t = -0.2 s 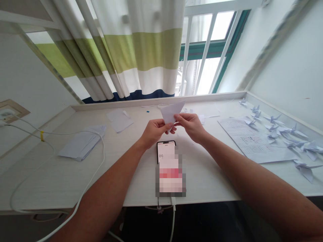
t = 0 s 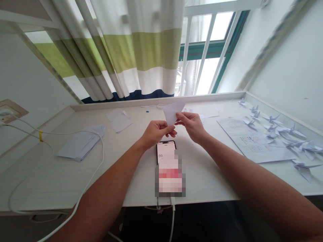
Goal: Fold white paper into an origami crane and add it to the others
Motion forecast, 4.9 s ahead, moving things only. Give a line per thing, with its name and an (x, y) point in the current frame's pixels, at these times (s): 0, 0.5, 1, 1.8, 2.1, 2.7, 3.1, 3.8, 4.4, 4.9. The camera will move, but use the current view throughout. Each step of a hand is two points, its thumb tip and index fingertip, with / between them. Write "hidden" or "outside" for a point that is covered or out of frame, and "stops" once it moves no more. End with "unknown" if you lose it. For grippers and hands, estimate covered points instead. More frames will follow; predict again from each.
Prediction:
folded white paper: (172, 112) (172, 110) (171, 116) (169, 119) (167, 118) (166, 117) (170, 112) (176, 109) stops
left hand: (177, 126)/(175, 130) (176, 126)/(174, 129) (172, 121)/(170, 121) (166, 116)/(168, 122) (164, 114)/(165, 120) (164, 112)/(164, 118) (170, 117)/(169, 126) (174, 117)/(172, 128) (173, 121)/(171, 130) (171, 120)/(171, 127)
right hand: (176, 112)/(173, 119) (176, 112)/(174, 118) (185, 105)/(182, 108) (176, 115)/(177, 114) (175, 115)/(174, 113) (174, 114)/(172, 115) (179, 109)/(178, 116) (176, 112)/(176, 119) (190, 107)/(188, 111) (190, 107)/(185, 111)

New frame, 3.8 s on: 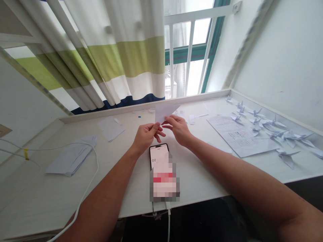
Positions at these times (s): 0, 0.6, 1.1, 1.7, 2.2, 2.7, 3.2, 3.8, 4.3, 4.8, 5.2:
folded white paper: (164, 112) (164, 115) (163, 114) (158, 123) (160, 124) (159, 120) (164, 125) (160, 123) (161, 123) (163, 130) (161, 130)
left hand: (163, 121)/(162, 131) (162, 124)/(162, 134) (160, 124)/(162, 130) (156, 121)/(156, 123) (156, 121)/(156, 124) (156, 120)/(155, 122) (159, 122)/(157, 125) (156, 120)/(154, 122) (153, 122)/(154, 120) (158, 125)/(157, 124) (157, 123)/(152, 119)
right hand: (164, 115)/(165, 122) (178, 109)/(176, 113) (177, 109)/(173, 113) (169, 113)/(168, 117) (172, 112)/(171, 118) (173, 111)/(174, 113) (163, 118)/(162, 124) (165, 118)/(166, 119) (169, 120)/(168, 118) (169, 116)/(171, 123) (164, 127)/(164, 127)

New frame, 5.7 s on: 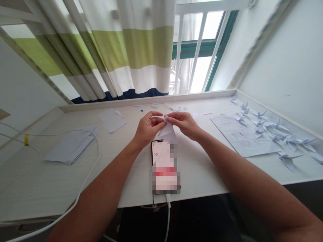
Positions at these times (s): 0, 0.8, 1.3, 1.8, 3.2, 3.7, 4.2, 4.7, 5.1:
folded white paper: (167, 130) (172, 130) (173, 130) (173, 130) (174, 126) (173, 124) stops
left hand: (169, 122)/(164, 116) (172, 125)/(172, 127) (173, 127)/(173, 126) (174, 125)/(173, 126) (175, 126)/(171, 128) (173, 124)/(170, 125) (172, 123)/(171, 129) (172, 126)/(169, 128) (173, 125)/(171, 129)
right hand: (166, 118)/(165, 120) (169, 115)/(172, 117) (171, 112)/(172, 114) (174, 109)/(172, 114) (171, 109)/(172, 116) (171, 110)/(172, 119) stops

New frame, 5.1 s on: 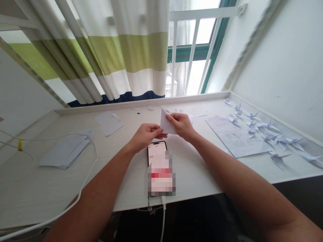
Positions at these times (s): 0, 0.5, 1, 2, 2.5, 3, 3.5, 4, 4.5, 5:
folded white paper: (167, 124) (170, 129) (169, 128) (173, 130) (172, 130) (168, 125) (167, 124) (164, 124) (159, 128) (156, 128)
left hand: (168, 128)/(167, 131) (168, 130)/(168, 134) (166, 129)/(166, 132) (168, 131)/(168, 135) (169, 133)/(169, 136) (166, 127)/(165, 131) (165, 127)/(165, 129) (166, 126)/(164, 129) (161, 119)/(160, 124) (159, 117)/(159, 121)
right hand: (165, 114)/(166, 122) (166, 112)/(166, 119) (171, 108)/(168, 114) (166, 115)/(165, 122) (172, 107)/(168, 116) (166, 113)/(166, 123) (164, 116)/(166, 125) (163, 118)/(166, 127) (159, 122)/(164, 132) (158, 123)/(162, 133)

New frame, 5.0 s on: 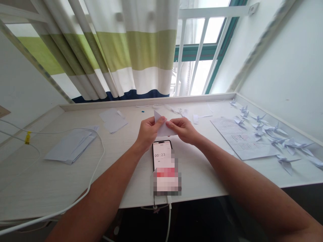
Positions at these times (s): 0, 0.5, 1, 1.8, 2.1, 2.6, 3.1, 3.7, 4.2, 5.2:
folded white paper: (163, 126) (141, 112) (153, 116) (166, 126) (169, 129) (167, 129) (164, 133) (164, 134) (166, 134) (162, 134)
left hand: (167, 116)/(166, 120) (139, 103)/(141, 108) (148, 107)/(149, 110) (166, 119)/(166, 121) (171, 122)/(170, 123) (167, 118)/(166, 116) (165, 116)/(164, 117) (164, 116)/(165, 118) (163, 115)/(164, 117) (160, 112)/(159, 117)
right hand: (165, 122)/(168, 132) (170, 117)/(172, 127) (166, 120)/(165, 122) (170, 115)/(171, 118) (170, 115)/(171, 119) (168, 118)/(168, 121) (163, 123)/(166, 129) (163, 126)/(164, 130) (162, 127)/(164, 129) (164, 120)/(166, 131)

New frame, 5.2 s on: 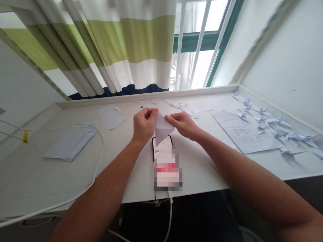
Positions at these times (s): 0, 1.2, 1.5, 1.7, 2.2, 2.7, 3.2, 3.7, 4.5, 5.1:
folded white paper: (162, 129) (171, 112) (170, 113) (170, 112) (172, 114) (172, 117) (172, 117) (164, 103) (168, 112) (171, 118)
left hand: (159, 107)/(158, 112) (167, 113)/(165, 120) (165, 113)/(163, 119) (165, 113)/(163, 119) (169, 116)/(167, 121) (172, 119)/(168, 123) (173, 121)/(169, 123) (167, 113)/(164, 113) (167, 119)/(166, 120) (168, 119)/(167, 117)
right hand: (164, 115)/(166, 126) (174, 106)/(174, 105) (173, 108)/(173, 106) (173, 107)/(172, 107) (174, 106)/(174, 110) (172, 109)/(173, 113) (172, 108)/(173, 113) (167, 113)/(166, 115) (177, 99)/(176, 105) (173, 116)/(171, 107)

